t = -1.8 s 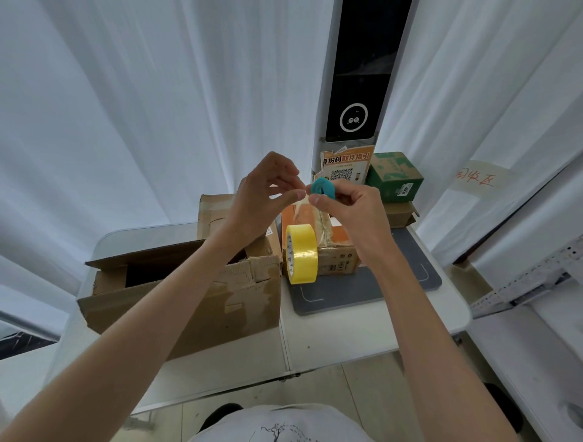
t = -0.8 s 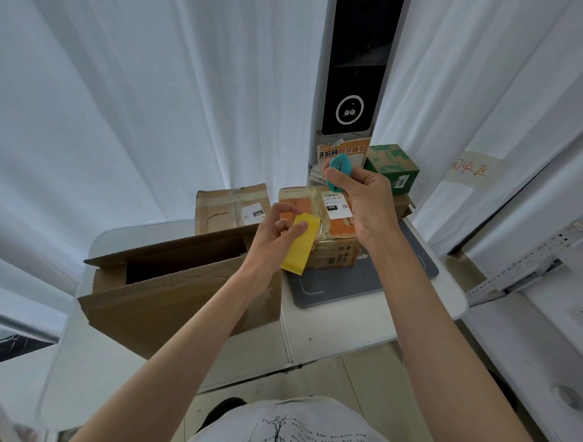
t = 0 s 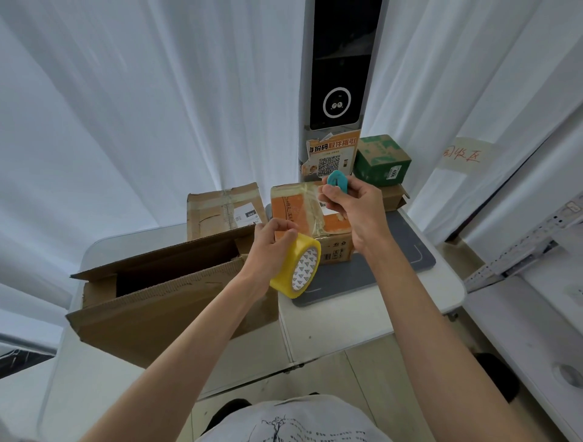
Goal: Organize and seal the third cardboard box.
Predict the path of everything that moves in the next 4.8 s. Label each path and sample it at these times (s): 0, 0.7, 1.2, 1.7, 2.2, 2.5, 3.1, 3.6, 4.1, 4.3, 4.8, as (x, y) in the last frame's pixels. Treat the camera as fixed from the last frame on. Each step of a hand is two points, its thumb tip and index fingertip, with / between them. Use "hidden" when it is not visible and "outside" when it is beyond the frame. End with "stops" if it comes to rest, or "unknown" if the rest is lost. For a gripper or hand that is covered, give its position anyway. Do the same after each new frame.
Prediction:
yellow tape roll: (296, 265) (308, 269) (309, 276) (303, 276) (294, 266) (292, 265) (294, 269) (288, 271) (286, 253) (288, 251) (286, 248)
small teal box cutter: (337, 183) (335, 177) (334, 185) (352, 188) (317, 218) (312, 225) (329, 184) (328, 183) (320, 204) (306, 214) (295, 211)
left hand: (293, 228)/(299, 225) (309, 237)/(315, 193) (309, 243)/(315, 198) (306, 244)/(311, 199) (303, 239)/(300, 189) (301, 238)/(296, 190) (303, 243)/(300, 196) (301, 244)/(302, 202) (295, 231)/(288, 186) (299, 233)/(291, 184) (297, 232)/(289, 181)
right hand: (324, 188)/(328, 182) (320, 184)/(325, 174) (321, 191)/(324, 180) (343, 188)/(337, 188) (315, 218)/(315, 220) (308, 227)/(309, 228) (312, 180)/(317, 179) (296, 195)/(310, 189) (318, 206)/(312, 199) (301, 216)/(301, 213) (287, 214)/(288, 204)

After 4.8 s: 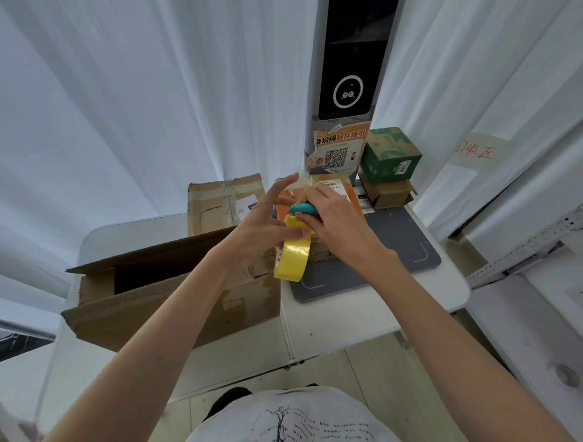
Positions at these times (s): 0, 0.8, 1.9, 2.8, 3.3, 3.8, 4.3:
yellow tape roll: (293, 249) (296, 243) (310, 248) (314, 261) (322, 263) (316, 267) (328, 281)
small teal box cutter: (304, 210) (328, 238) (346, 237) (343, 258) (355, 272) (353, 281) (346, 277)
strip of clear tape: hidden hidden (322, 140) (328, 168) (303, 139) (305, 160) (292, 175)
left hand: (306, 232)/(299, 178) (305, 225)/(291, 167) (311, 224)/(316, 140) (304, 235)/(325, 159) (304, 216)/(305, 127) (304, 231)/(306, 147) (309, 229)/(290, 163)
right hand: (296, 213)/(297, 202) (312, 217)/(310, 214) (311, 227)/(329, 219) (308, 251)/(329, 245) (321, 258)/(338, 256) (315, 265)/(332, 267) (327, 278)/(335, 268)

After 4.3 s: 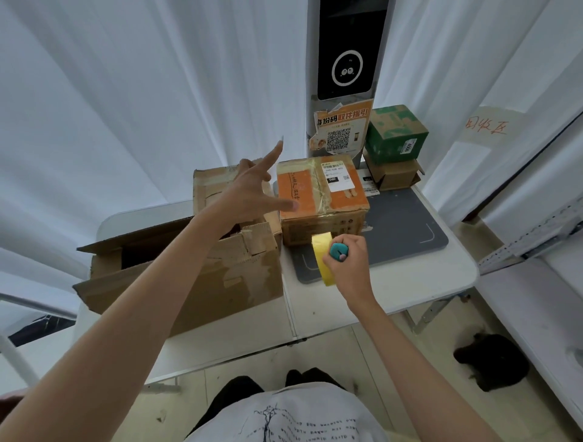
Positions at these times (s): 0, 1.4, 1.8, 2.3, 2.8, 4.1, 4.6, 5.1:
small teal box cutter: (339, 252) (300, 291) stops
strip of clear tape: (281, 150) (249, 173) (245, 178) (248, 191) (253, 221) stops
left hand: (300, 204)/(280, 139) (254, 190)/(249, 159) (242, 194)/(243, 163) (239, 218)/(239, 180) (240, 240)/(241, 223) (242, 243)/(246, 239) (242, 243)/(245, 237) (252, 237)/(247, 235)
right hand: (323, 254)/(330, 245) (304, 288)/(305, 283) (261, 171)/(251, 183) (255, 187)/(255, 185) (260, 218)/(259, 210) (262, 232)/(266, 215) (259, 230)/(263, 214) (258, 227)/(266, 212)

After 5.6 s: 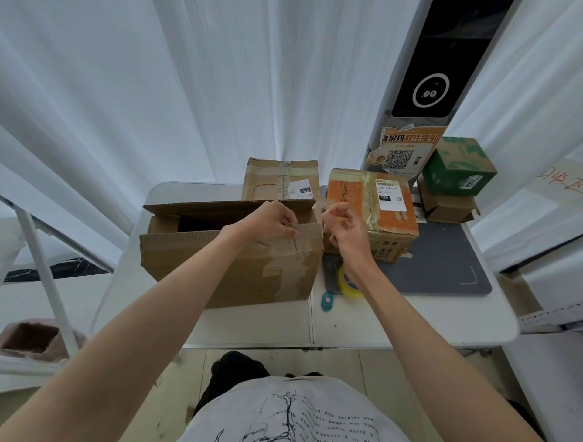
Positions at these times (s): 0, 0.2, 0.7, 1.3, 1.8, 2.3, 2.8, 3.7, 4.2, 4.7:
strip of clear tape: (312, 219) (311, 219) (296, 241) (294, 237) (293, 237) (293, 238) (294, 237) (294, 234) (296, 237) (297, 238)
left hand: (299, 231)/(298, 233) (299, 232)/(298, 235) (295, 230)/(296, 237) (297, 227)/(296, 233) (298, 228)/(298, 232) (300, 228)/(300, 232) (297, 223)/(297, 232) (296, 207)/(300, 229) (298, 252)/(297, 225) (299, 251)/(295, 223)
right hand: (323, 214)/(325, 217) (321, 217)/(322, 214) (300, 245)/(300, 236) (296, 242)/(299, 231) (294, 243)/(298, 231) (293, 246)/(298, 232) (293, 246)/(299, 229) (294, 244)/(299, 223) (294, 241)/(303, 231) (292, 238)/(298, 232)

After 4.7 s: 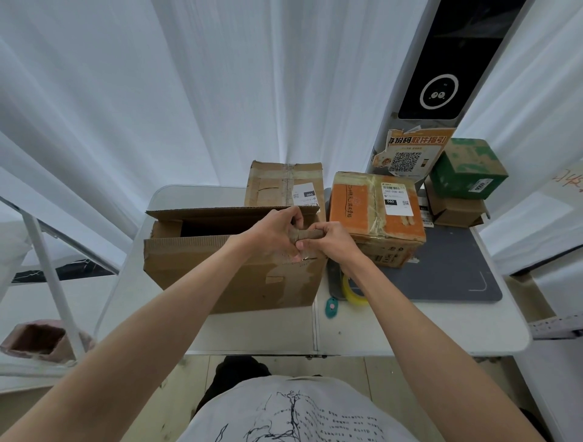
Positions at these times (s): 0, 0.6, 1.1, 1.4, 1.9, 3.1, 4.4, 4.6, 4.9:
left hand: (302, 260)/(298, 230) (300, 245)/(296, 231) (301, 224)/(297, 231) (299, 229)/(297, 238) (296, 235)/(294, 238) (298, 235)/(299, 237) (300, 255)/(299, 243) (302, 234)/(302, 237) (297, 234)/(301, 240)
right hand: (295, 246)/(301, 240) (295, 239)/(297, 239) (295, 243)/(297, 240) (294, 246)/(296, 242) (295, 243)/(307, 224) (295, 259)/(298, 234) (296, 259)/(304, 227) (298, 260)/(304, 230) (298, 261)/(302, 232)

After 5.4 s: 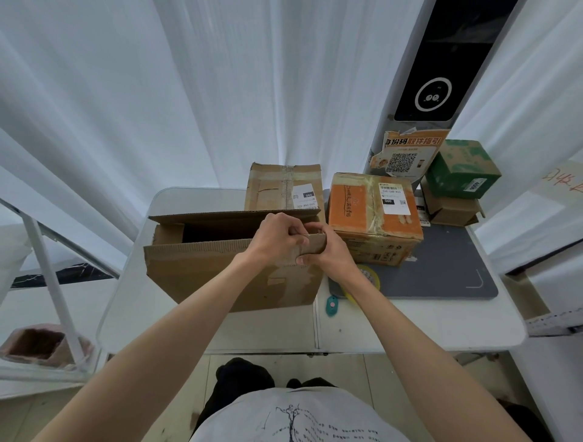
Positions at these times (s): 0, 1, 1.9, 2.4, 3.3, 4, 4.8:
yellow tape roll: (362, 283) (362, 283) (362, 283) (348, 278) (367, 250) (286, 196) (284, 195)
strip of clear tape: (300, 250) (299, 244) (286, 225) stops
left hand: (307, 239)/(308, 238) (296, 236)/(288, 230) (289, 249)/(294, 224) (296, 270)/(295, 225) (298, 267)/(296, 223) (284, 209)/(280, 175) (278, 175)/(277, 172)
right hand: (296, 259)/(305, 226) (314, 236)/(319, 227) (304, 235)/(306, 215) (356, 267)/(353, 264) (369, 266)/(371, 262) (290, 218)/(290, 209) (288, 219)/(288, 211)

